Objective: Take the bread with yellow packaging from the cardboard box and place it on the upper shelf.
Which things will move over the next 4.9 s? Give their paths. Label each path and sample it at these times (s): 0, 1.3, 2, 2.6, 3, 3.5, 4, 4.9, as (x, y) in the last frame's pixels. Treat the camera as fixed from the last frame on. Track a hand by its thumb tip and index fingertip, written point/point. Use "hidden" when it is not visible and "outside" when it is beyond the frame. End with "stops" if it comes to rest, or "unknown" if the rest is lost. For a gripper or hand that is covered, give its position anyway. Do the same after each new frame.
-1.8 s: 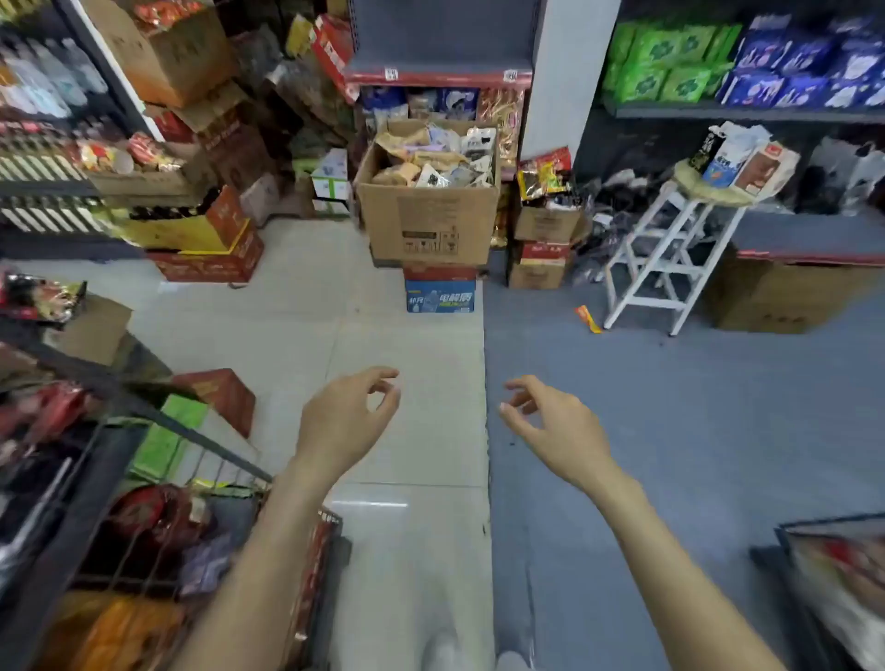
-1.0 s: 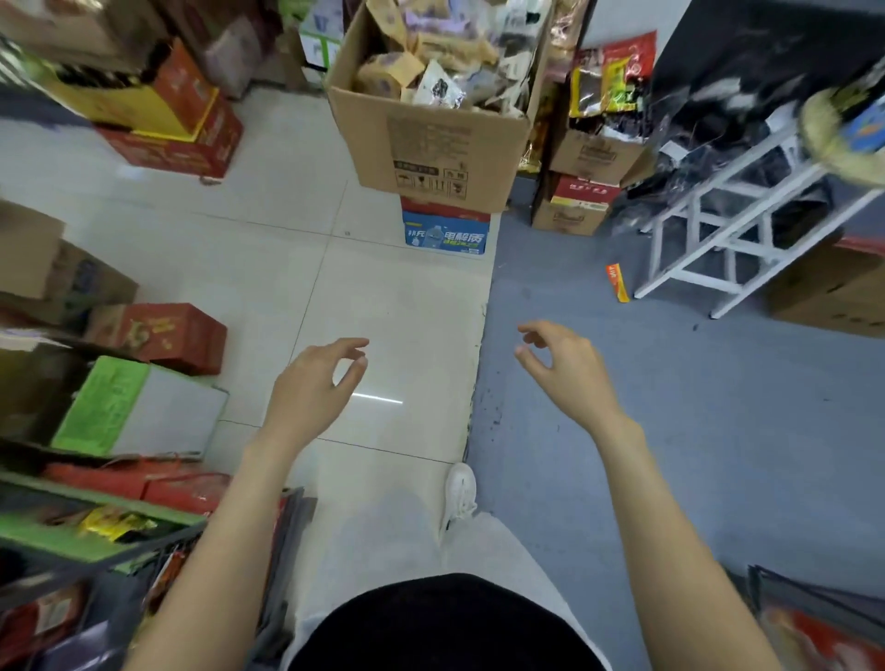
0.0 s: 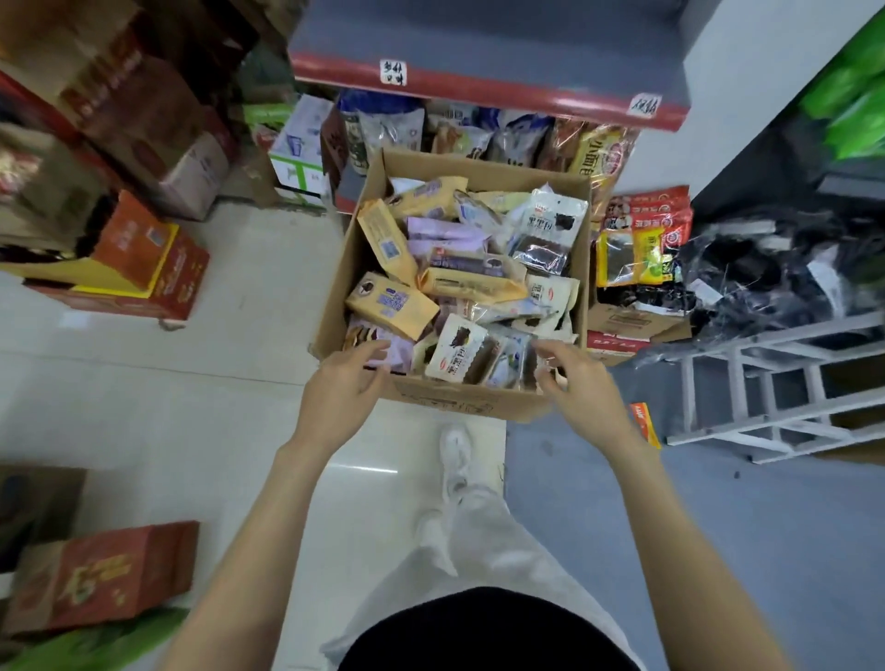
yellow bread pack: (386, 242) (388, 247) (365, 146) outside outside outside outside outside
yellow bread pack: (473, 281) (451, 295) (485, 183) outside outside outside outside hidden
left hand: (383, 366)/(385, 344) (400, 261)/(362, 229) (366, 152)/(352, 138) outside outside outside outside outside
right hand: (541, 367)/(533, 342) (460, 299)/(460, 268) (480, 183)/(501, 153) outside outside outside outside outside

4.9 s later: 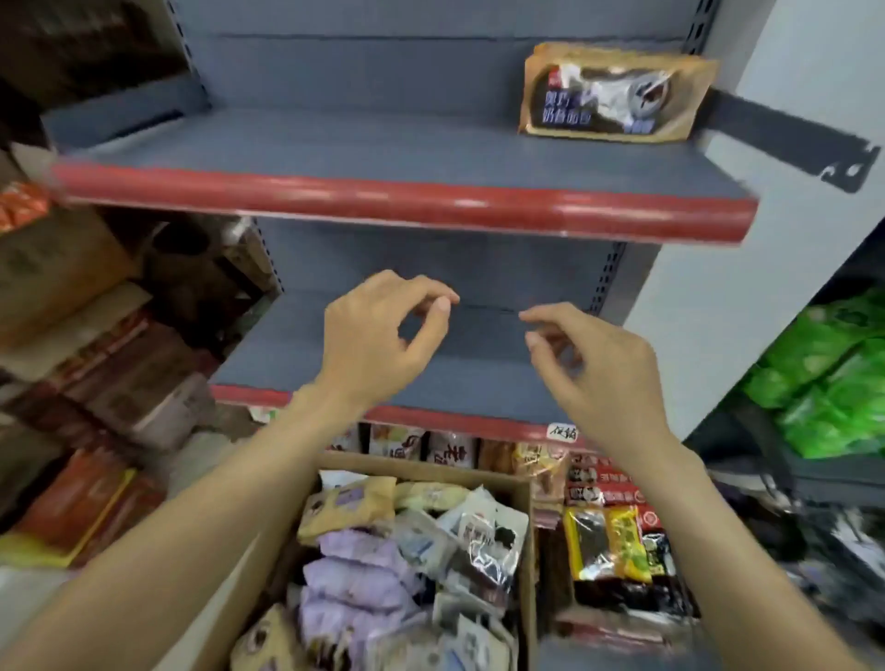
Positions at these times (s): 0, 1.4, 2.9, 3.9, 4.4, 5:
yellow bread pack: (270, 643) (308, 669) (282, 495) outside (541, 124) (602, 128)
yellow bread pack: (348, 508) (305, 494) (362, 531) outside (715, 13) (715, 13)
left hand: (443, 288)/(454, 295) outside/(290, 620) (279, 518)/(268, 461) (418, 6)/outside (544, 106)/(581, 55) (501, 175)/(515, 160)
right hand: (533, 330)/(522, 315) (334, 509)/(333, 471) (380, 525)/(417, 441) (672, 89)/outside (740, 34)/outside (641, 221)/(626, 186)

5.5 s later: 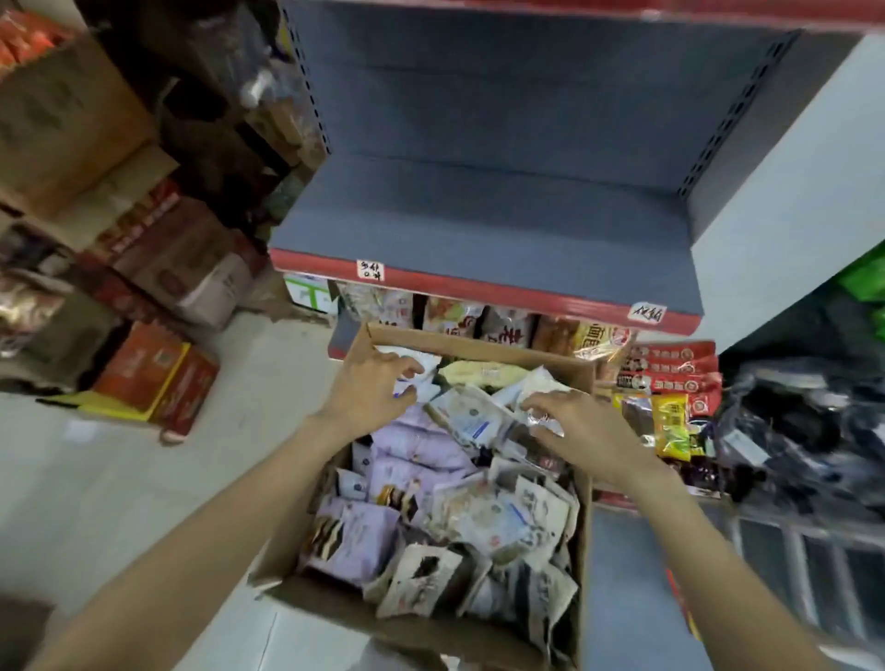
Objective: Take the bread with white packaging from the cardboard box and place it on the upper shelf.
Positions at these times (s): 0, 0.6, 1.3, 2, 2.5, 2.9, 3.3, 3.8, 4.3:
white pouch of pale bread: (470, 415) (470, 415) (472, 411) (411, 344) (334, 55) outside outside outside outside
white pouch of pale bread: (484, 519) (484, 519) (484, 513) (533, 413) outside outside outside outside outside
left hand: (416, 382)/(421, 367) (400, 448)/(396, 413) (457, 416)/(448, 424) (418, 286)/(414, 278) outside outside outside outside outside
right hand: (531, 418)/(516, 398) (475, 459)/(473, 426) (505, 531)/(538, 534) (553, 376)/(562, 364) outside outside outside outside outside

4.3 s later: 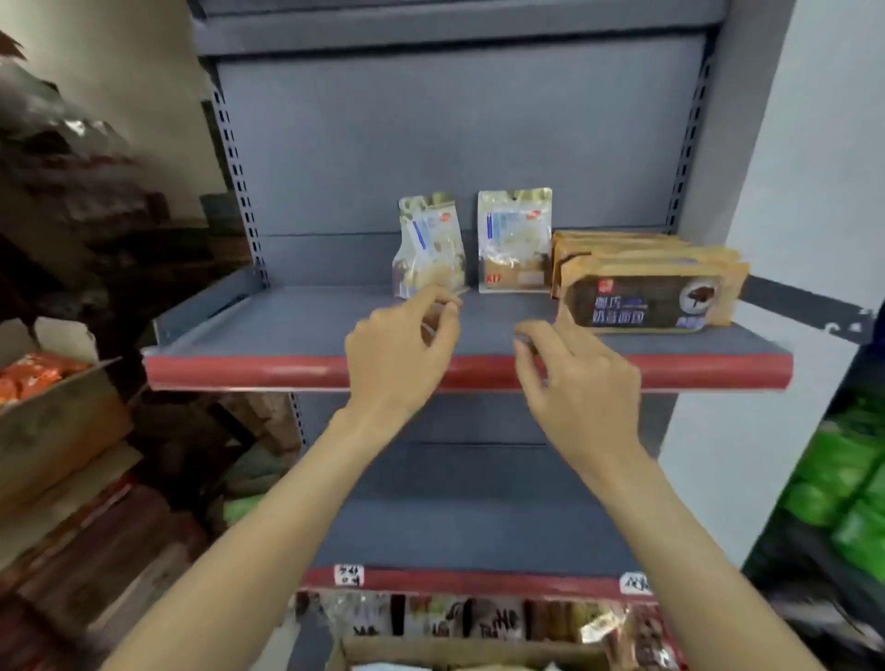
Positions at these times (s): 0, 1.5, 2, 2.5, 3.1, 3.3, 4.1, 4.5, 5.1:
white pouch of dark bread: hidden outside outside (407, 499) (379, 235) (406, 247) (438, 269) (438, 269) hidden
white pouch of dark bread: hidden outside outside (575, 534) (514, 227) (509, 244) (515, 267) (515, 267) hidden
left hand: (447, 304)/(453, 305) outside outside/(497, 656) (391, 437)/(392, 443) (342, 145)/(344, 137) (379, 180)/(385, 169) (474, 263)/(476, 269) (481, 611)/(484, 591) outside
right hand: (529, 333)/(525, 337) outside outside (590, 507)/(580, 495) (532, 106)/(529, 116) (509, 144)/(507, 152) (565, 258)/(557, 251) outside/(595, 656) outside

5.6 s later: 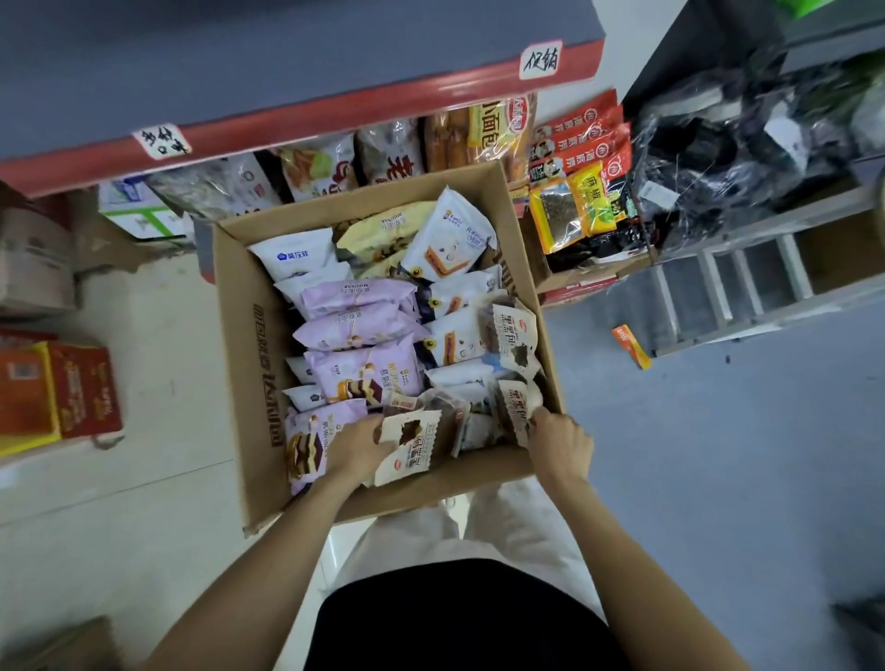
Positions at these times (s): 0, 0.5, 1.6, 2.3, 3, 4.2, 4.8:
white pouch of dark bread: (411, 443) (391, 365) hidden hidden hidden hidden hidden
white pouch of dark bread: (519, 410) (487, 337) hidden hidden hidden hidden hidden
white pouch of dark bread: hidden (383, 463) (383, 463) (383, 463) (383, 463) (389, 442) (255, 274)
white pouch of dark bread: (514, 336) (514, 336) (514, 336) (514, 336) (514, 336) (481, 342) (461, 175)
left hand: (396, 441)/(388, 427) (385, 338)/(375, 339) unknown
right hand: (546, 427)/(541, 427) (510, 339)/(513, 323) unknown

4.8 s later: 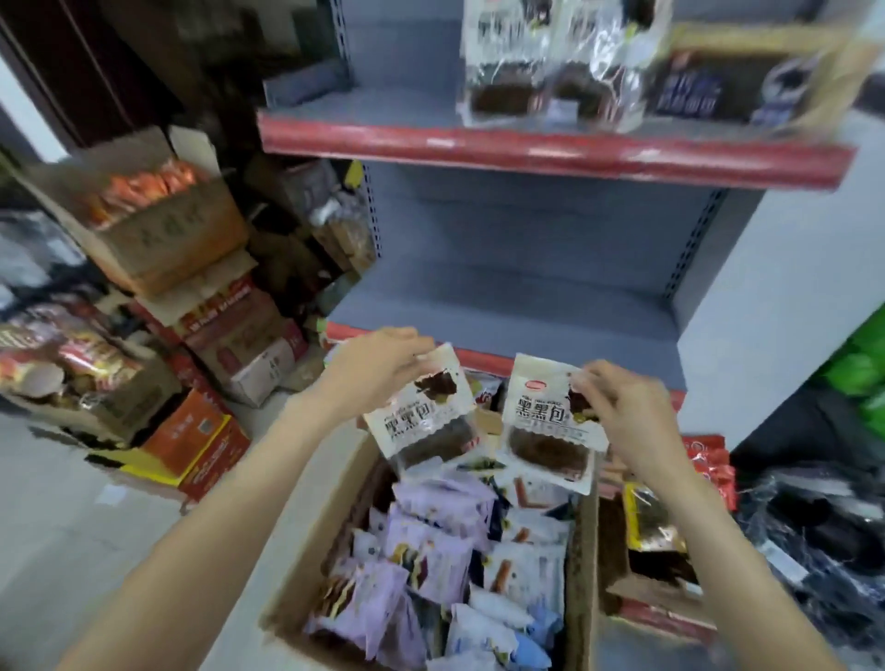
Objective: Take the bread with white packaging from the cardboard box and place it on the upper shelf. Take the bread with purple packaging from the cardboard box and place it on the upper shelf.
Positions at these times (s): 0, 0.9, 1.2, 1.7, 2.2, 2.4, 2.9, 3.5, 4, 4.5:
white pouch of dark bread: (426, 412) (495, 80) (485, 86) (480, 75) stops
white pouch of dark bread: (553, 422) (573, 49) (566, 70) (597, 70) stops
purple mousse bread pack: (429, 556) (429, 556) (429, 556) (429, 556) (429, 556) (429, 556) (429, 556) (426, 551) (443, 565) (427, 494)
purple mousse bread pack: (440, 506) (440, 506) (440, 506) (440, 506) (440, 506) (440, 506) (440, 506) (432, 501) (498, 533) (487, 520)
left hand: (440, 357)/(429, 352) outside outside (462, 58)/(470, 19) (433, 159)/(448, 162) (404, 353)/(412, 349) (367, 546)/(372, 520) (407, 551)/(398, 517) (425, 565)/(438, 526) (410, 510)/(402, 479)
right hand: (574, 376)/(572, 382) (589, 2)/outside (583, 24)/outside (573, 116)/(593, 64) (528, 211)/(528, 192) (491, 387)/(490, 382) (477, 556)/(478, 530) (456, 522)/(471, 496) (496, 534)/(526, 526) (499, 523)/(511, 532)

